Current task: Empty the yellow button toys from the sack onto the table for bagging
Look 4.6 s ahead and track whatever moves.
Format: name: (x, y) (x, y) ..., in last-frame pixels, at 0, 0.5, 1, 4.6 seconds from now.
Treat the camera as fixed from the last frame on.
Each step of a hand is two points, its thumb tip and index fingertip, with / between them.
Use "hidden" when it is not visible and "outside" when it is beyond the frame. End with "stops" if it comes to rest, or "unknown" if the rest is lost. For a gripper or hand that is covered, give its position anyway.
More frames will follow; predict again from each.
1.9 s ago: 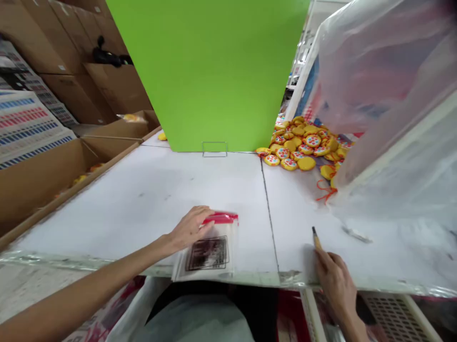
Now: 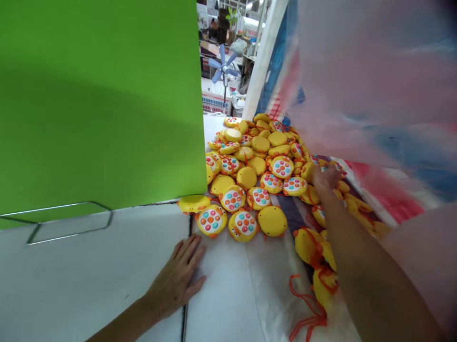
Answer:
bunch of yellow button toys: (318, 199) (322, 205) (330, 214) hidden
left hand: (201, 275)/(207, 250) (199, 276)/(206, 250) (200, 277)/(206, 253) (195, 238)/(196, 241)

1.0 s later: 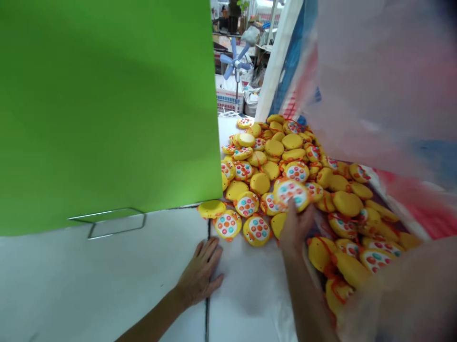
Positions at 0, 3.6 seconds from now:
left hand: (221, 272)/(225, 251) (215, 238)/(216, 240)

